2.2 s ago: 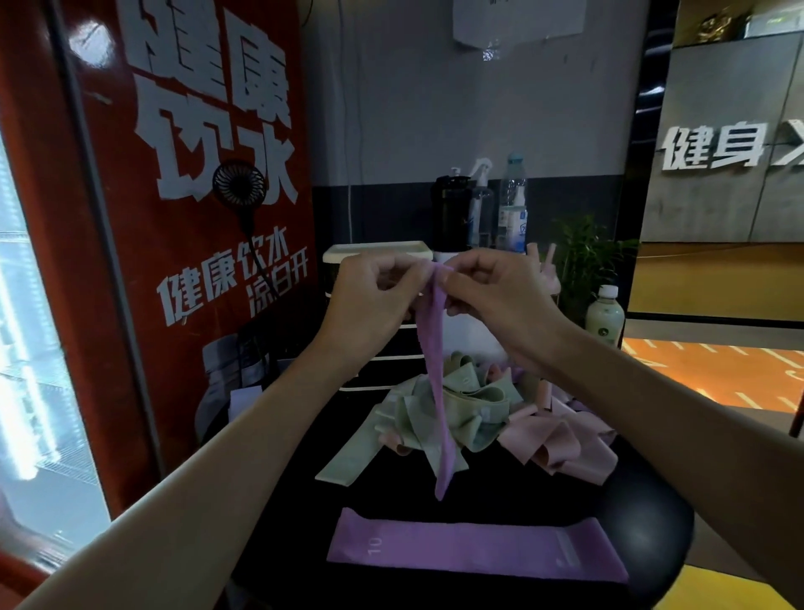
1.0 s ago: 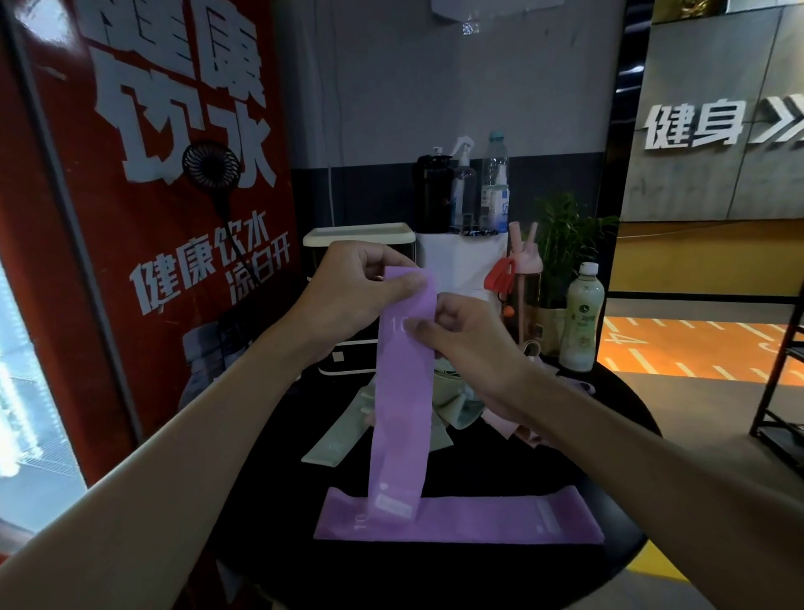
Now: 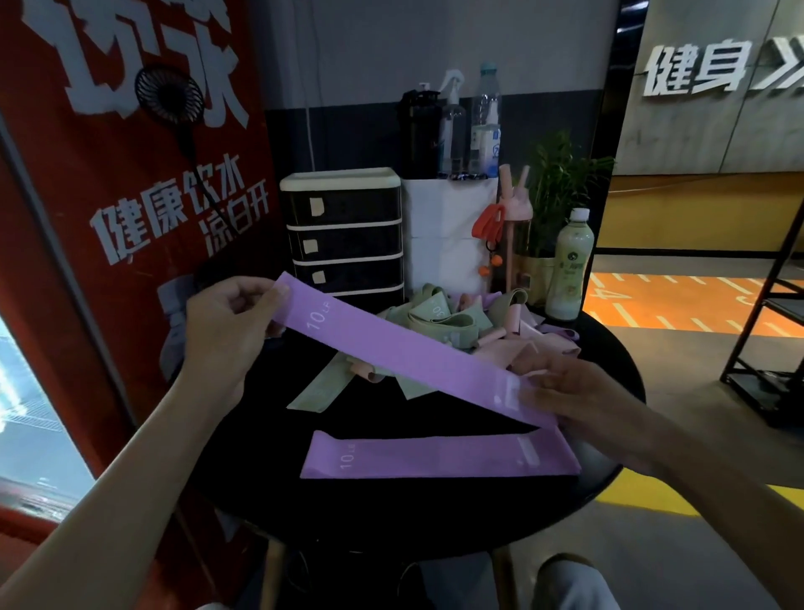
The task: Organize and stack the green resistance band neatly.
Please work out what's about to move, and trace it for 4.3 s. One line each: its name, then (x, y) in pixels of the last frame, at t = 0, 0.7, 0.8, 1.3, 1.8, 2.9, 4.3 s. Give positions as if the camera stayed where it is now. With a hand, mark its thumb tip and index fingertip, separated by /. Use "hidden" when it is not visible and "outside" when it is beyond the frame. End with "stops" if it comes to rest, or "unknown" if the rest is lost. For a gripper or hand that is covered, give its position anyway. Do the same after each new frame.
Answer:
purple resistance band: (412, 355) (438, 449) (438, 451) (438, 455) (443, 455) hidden hidden
purple resistance band: hidden hidden hidden hidden hidden (474, 299) (457, 281)
bunch of green resistance bands: (425, 327) (425, 327) (425, 327) (425, 327) (425, 327) (418, 332) (392, 339)
left hand: (283, 286)/(285, 289) (318, 424)/(311, 431) (321, 426)/(314, 437) (327, 448)/(322, 445) (359, 470)/(355, 467) (457, 336)/(455, 316) (457, 223)/(464, 202)
right hand: (513, 396)/(507, 377) (552, 430)/(555, 415) (552, 430)/(555, 416) (547, 430)/(552, 418) (541, 453)/(540, 445) (491, 301)/(488, 303) (467, 195)/(449, 207)

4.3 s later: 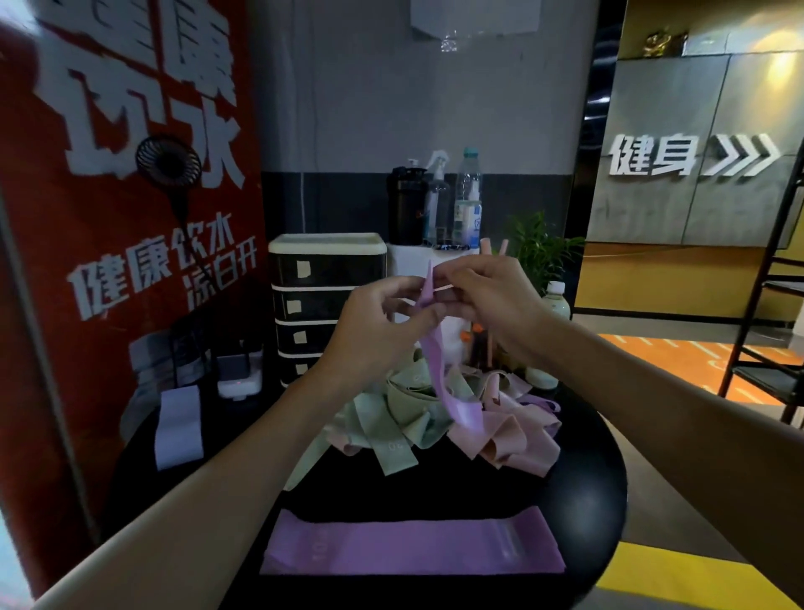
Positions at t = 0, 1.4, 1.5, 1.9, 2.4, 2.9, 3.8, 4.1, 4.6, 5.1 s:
purple resistance band: (436, 358) (401, 382) (406, 376) (379, 373) (395, 450) (415, 520) (418, 545) (418, 546) (435, 547) hidden
left hand: (437, 303)/(444, 284) (397, 261)/(405, 267) (389, 255)/(397, 260) (312, 272)/(324, 272) (262, 375)/(268, 381) (279, 499)/(267, 513) (288, 529)/(274, 545) (299, 530)/(284, 514) (416, 557)/(417, 559) (496, 493)/(490, 458)
right hand: (448, 276)/(431, 285) (392, 348)/(385, 333) (394, 365)/(387, 356) (433, 434)/(422, 423) (514, 474)/(511, 466) (541, 487)/(539, 475) (534, 505)/(535, 508) (534, 511)/(533, 515) (494, 550)/(490, 542) (544, 443)/(545, 441)

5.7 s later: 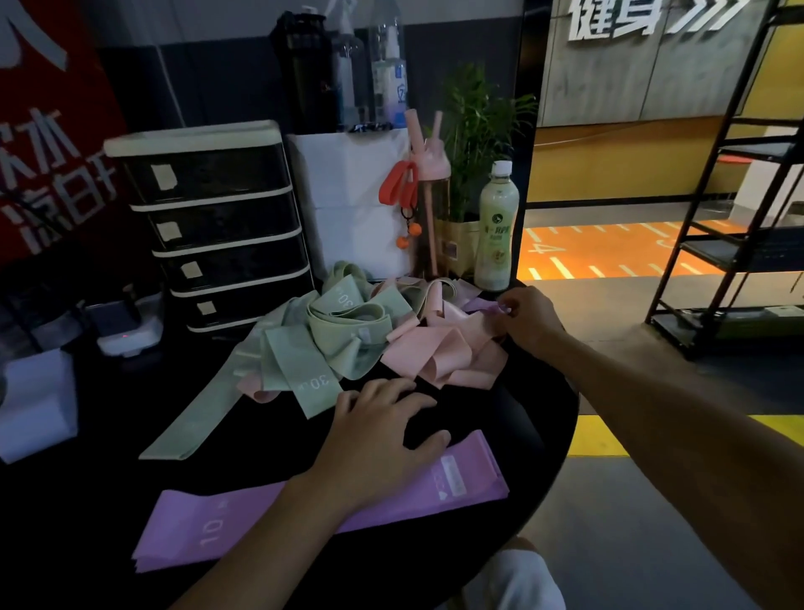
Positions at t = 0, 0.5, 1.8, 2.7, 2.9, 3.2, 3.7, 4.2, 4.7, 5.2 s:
purple resistance band: (484, 306) (482, 291) (368, 332) (297, 301) (307, 296) (318, 321) (331, 328) (303, 344) (309, 340) (318, 330)
left hand: (447, 424)/(436, 390) (443, 418)/(435, 398) (351, 157)/(360, 160) (271, 146)/(265, 143) (264, 143)/(259, 143) (239, 161)/(235, 163) (309, 238)/(292, 203) (279, 202)/(272, 183) (275, 203)/(280, 192) (267, 147)/(304, 183)
right hand: (495, 314)/(499, 318) (499, 273)/(493, 278) (392, 154)/(394, 114) (336, 276)/(349, 248) (325, 276)/(337, 259) (328, 279)/(343, 288) (328, 204)/(329, 223) (310, 230)/(312, 185) (310, 196)/(310, 204) (312, 168)/(310, 185)

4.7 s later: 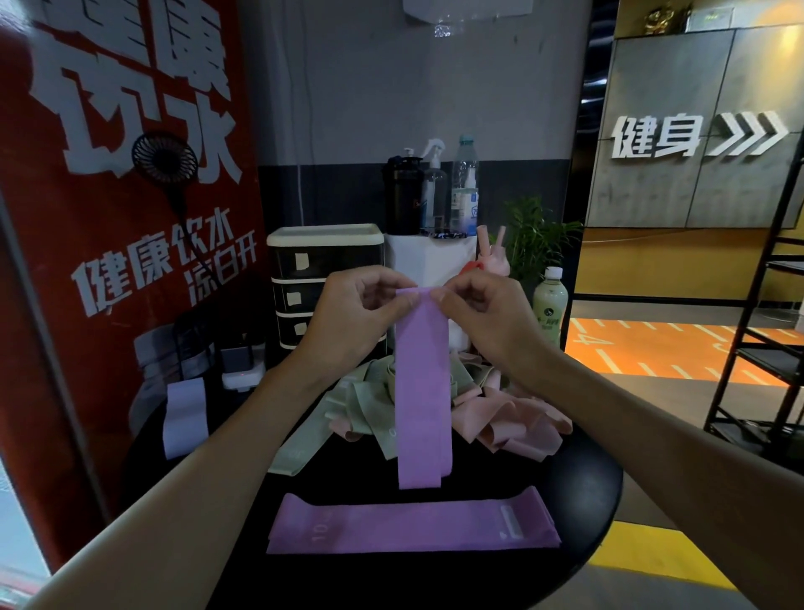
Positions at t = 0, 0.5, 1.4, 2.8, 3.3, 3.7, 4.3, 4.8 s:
purple resistance band: (423, 387) (432, 381) (428, 372) (409, 496) (417, 526) (416, 527) (417, 527) hidden
left hand: (415, 297)/(419, 291) (420, 267)/(437, 288) (407, 250)/(413, 254) (269, 483)/(271, 495) (283, 525)/(272, 540) (287, 522)/(267, 542) (338, 550)/(342, 508) (359, 495)/(361, 462)
right hand: (435, 294)/(435, 299) (440, 279)/(436, 288) (419, 304)/(420, 294) (519, 482)/(527, 469) (523, 498)/(525, 485) (523, 498)/(525, 485) (502, 550)/(494, 511) (498, 486)/(498, 468)

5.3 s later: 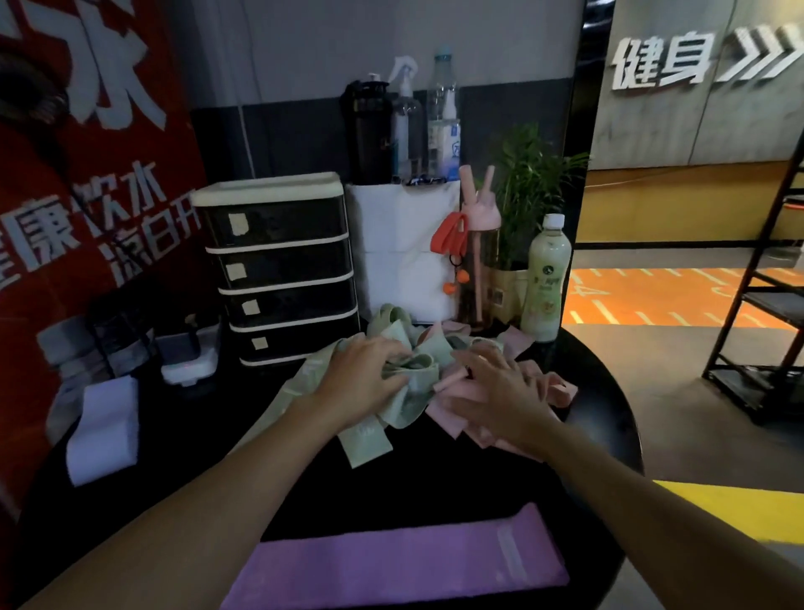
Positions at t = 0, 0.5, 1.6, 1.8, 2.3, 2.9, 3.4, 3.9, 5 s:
stack of purple resistance bands: (400, 563) (400, 563) (400, 563) (400, 563) (400, 563) (386, 549) (385, 551) (382, 507) (386, 523)
bunch of green resistance bands: (383, 377) (354, 356) (360, 370) (360, 372) (328, 393) (225, 530) stops
bunch of pink resistance bands: (500, 400) (492, 380) (493, 380) (487, 382) (459, 402) (420, 547) stops
left hand: (409, 377)/(412, 359) (327, 303)/(332, 296) (376, 389)/(373, 338) (380, 380)/(381, 343) (329, 401)/(336, 387) (249, 570)/(260, 523) (252, 561)/(258, 538) (248, 517)/(254, 516) (240, 521)/(239, 502)
right hand: (443, 403)/(449, 356) (474, 347)/(471, 349) (466, 350)/(460, 333) (436, 385)/(441, 333) (453, 421)/(449, 367) (496, 548)/(486, 510) (498, 549)/(493, 519) (498, 497)/(498, 486) (524, 500)/(511, 491)

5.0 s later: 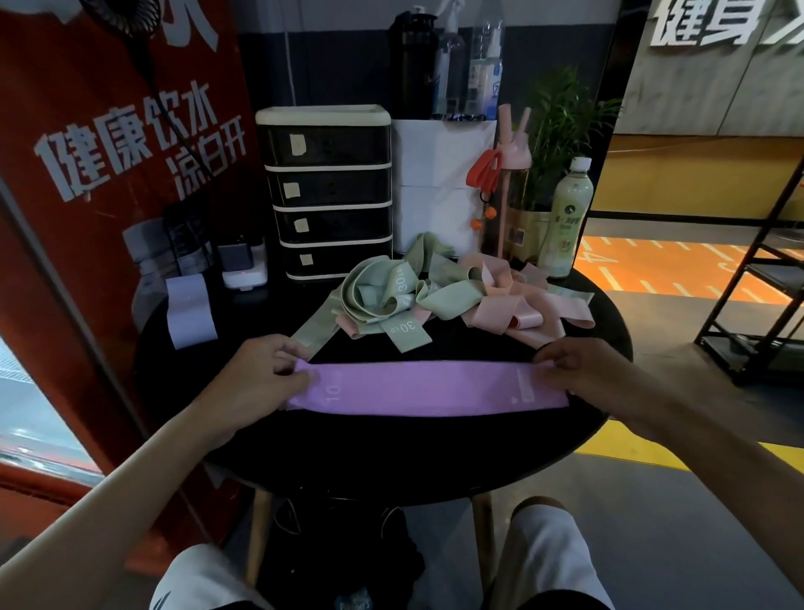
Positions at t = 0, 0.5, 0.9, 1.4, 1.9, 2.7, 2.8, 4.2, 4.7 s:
stack of purple resistance bands: (426, 387) (416, 380) (415, 319) (393, 290) (379, 251) (400, 398) (399, 403) (397, 416) (396, 415)
left hand: (316, 373)/(315, 361) (357, 309)/(354, 270) (379, 193)/(344, 135) (367, 169)/(326, 128) (376, 245)/(379, 257) (386, 430)/(384, 457) (373, 418)/(373, 443) (391, 410)/(359, 384) (389, 411)/(361, 371)
right hand: (536, 376)/(526, 369) (459, 329)/(457, 309) (388, 223)/(383, 227) (387, 153)/(371, 155) (367, 106)/(365, 120) (391, 316)/(404, 334) (395, 325)/(399, 343) (379, 369)/(377, 353) (379, 383)/(370, 364)

